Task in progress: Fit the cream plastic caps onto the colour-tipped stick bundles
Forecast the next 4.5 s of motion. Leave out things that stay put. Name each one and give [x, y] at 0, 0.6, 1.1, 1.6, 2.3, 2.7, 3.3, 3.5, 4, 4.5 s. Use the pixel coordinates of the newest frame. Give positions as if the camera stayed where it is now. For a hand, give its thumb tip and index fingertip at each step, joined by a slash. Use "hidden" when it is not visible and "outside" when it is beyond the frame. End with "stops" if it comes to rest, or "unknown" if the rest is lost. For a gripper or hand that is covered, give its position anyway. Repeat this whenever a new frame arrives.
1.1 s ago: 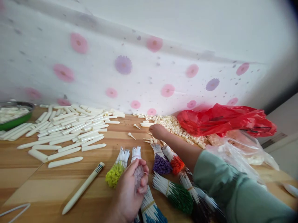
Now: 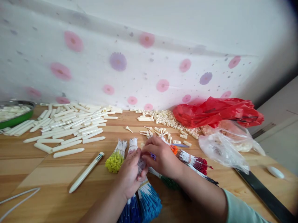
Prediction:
cream plastic cap with stem: [137, 131] [147, 150] [152, 154] [152, 156] [151, 155] [153, 157] [152, 156] [152, 156] hidden hidden
handful of small clear plastic pieces: [141, 164] [140, 171] hidden hidden hidden hidden hidden hidden [134, 161] [131, 158]
left hand: [143, 147]/[142, 156] [148, 152]/[147, 161] [151, 155]/[149, 167] [152, 156]/[149, 169] [151, 155]/[148, 168] [153, 157]/[149, 170] [153, 156]/[148, 170] [154, 157]/[147, 171] [133, 146]/[139, 150] [127, 144]/[137, 147]
right hand: [145, 155]/[142, 154] [157, 146]/[154, 146] [156, 152]/[156, 155] [155, 149]/[158, 156] [156, 150]/[159, 157] [154, 150]/[158, 158] [156, 150]/[159, 158] [153, 149]/[158, 158] [157, 128]/[159, 126] [125, 128]/[126, 127]

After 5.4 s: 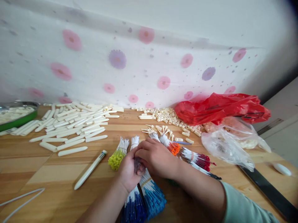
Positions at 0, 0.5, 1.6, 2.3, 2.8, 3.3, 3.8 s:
cream plastic cap with stem: hidden [143, 145] [154, 155] [158, 160] [160, 165] [161, 165] [159, 161]
left hand: [140, 148]/[139, 155] [144, 146]/[143, 154] [155, 155]/[151, 166] [157, 160]/[154, 171] [160, 164]/[156, 175] [161, 164]/[156, 175] [159, 163]/[151, 175]
right hand: [138, 159]/[137, 159] [146, 148]/[145, 147] [158, 148]/[162, 157] [161, 151]/[166, 159] [165, 159]/[166, 166] [166, 158]/[167, 165] [163, 156]/[169, 165]

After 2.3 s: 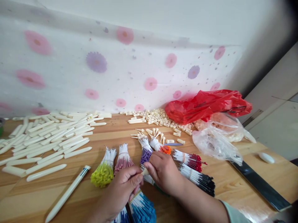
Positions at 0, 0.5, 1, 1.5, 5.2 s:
cream plastic cap with stem: [145, 172] [148, 178] [149, 177] [148, 172] hidden
yellow-tipped stick bundle: [104, 170] [104, 170] [104, 170] [104, 170] [96, 168]
pink-tipped stick bundle: [123, 159] [123, 159] [123, 159] [123, 159] [120, 152]
left hand: [144, 172]/[142, 185] [148, 176]/[144, 190] [148, 177]/[144, 190] [147, 175]/[139, 190] [121, 171]/[124, 177]
right hand: [147, 162]/[153, 171] [151, 172]/[154, 178] [153, 170]/[155, 177] [151, 167]/[157, 176] unknown

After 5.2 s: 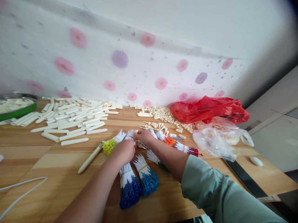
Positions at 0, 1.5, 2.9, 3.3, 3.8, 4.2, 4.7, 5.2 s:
cream plastic cap with stem: hidden hidden hidden [148, 139] [154, 141] [154, 143] stops
left hand: [133, 148]/[135, 153] [143, 138]/[143, 142] [144, 137]/[143, 148] [146, 140]/[147, 147] [150, 142]/[150, 150] [151, 143]/[151, 152] stops

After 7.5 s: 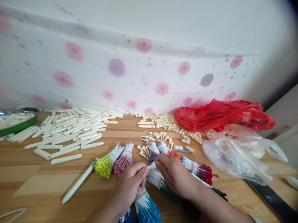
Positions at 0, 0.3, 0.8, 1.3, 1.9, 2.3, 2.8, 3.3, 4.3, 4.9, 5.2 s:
cream plastic cap with stem: [152, 166] [146, 160] hidden hidden hidden hidden hidden hidden hidden hidden hidden
cream plastic cap with stem: hidden hidden hidden hidden hidden [137, 160] [140, 161] [147, 159] [148, 162] [150, 162] [151, 164]
handful of small clear plastic pieces: hidden hidden [124, 165] [128, 166] [134, 172] [136, 174] [137, 178] [141, 178] hidden [138, 180] hidden
left hand: [148, 166]/[145, 181] [144, 163]/[140, 175] [125, 152]/[129, 155] [125, 150]/[135, 155] [135, 153]/[135, 162] [137, 154]/[140, 164] [140, 156]/[142, 168] [148, 163]/[147, 168] [144, 161]/[145, 159] [145, 161]/[145, 170] [146, 161]/[146, 171]
right hand: [156, 162]/[160, 171] [147, 151]/[153, 161] [148, 134]/[150, 133] [136, 144]/[134, 142] [140, 166]/[137, 166] [143, 163]/[142, 165] [144, 165]/[142, 168] [147, 160]/[147, 163] [153, 166]/[151, 169] [158, 163]/[155, 163] [159, 164]/[155, 165]

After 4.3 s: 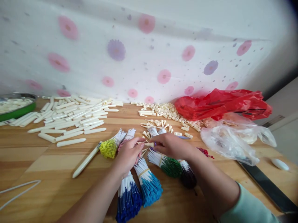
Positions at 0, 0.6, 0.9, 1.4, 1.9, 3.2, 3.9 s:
left hand: [146, 143]/[147, 142] [147, 143]/[147, 151] [148, 143]/[148, 151] [149, 144]/[149, 153] [149, 144]/[149, 152] [151, 144]/[150, 153] [147, 144]/[145, 154]
right hand: [155, 147]/[152, 150] [160, 143]/[157, 143] [161, 144]/[157, 145] [158, 141]/[161, 149] [158, 144]/[160, 149] [159, 143]/[161, 150] [153, 136]/[157, 145]

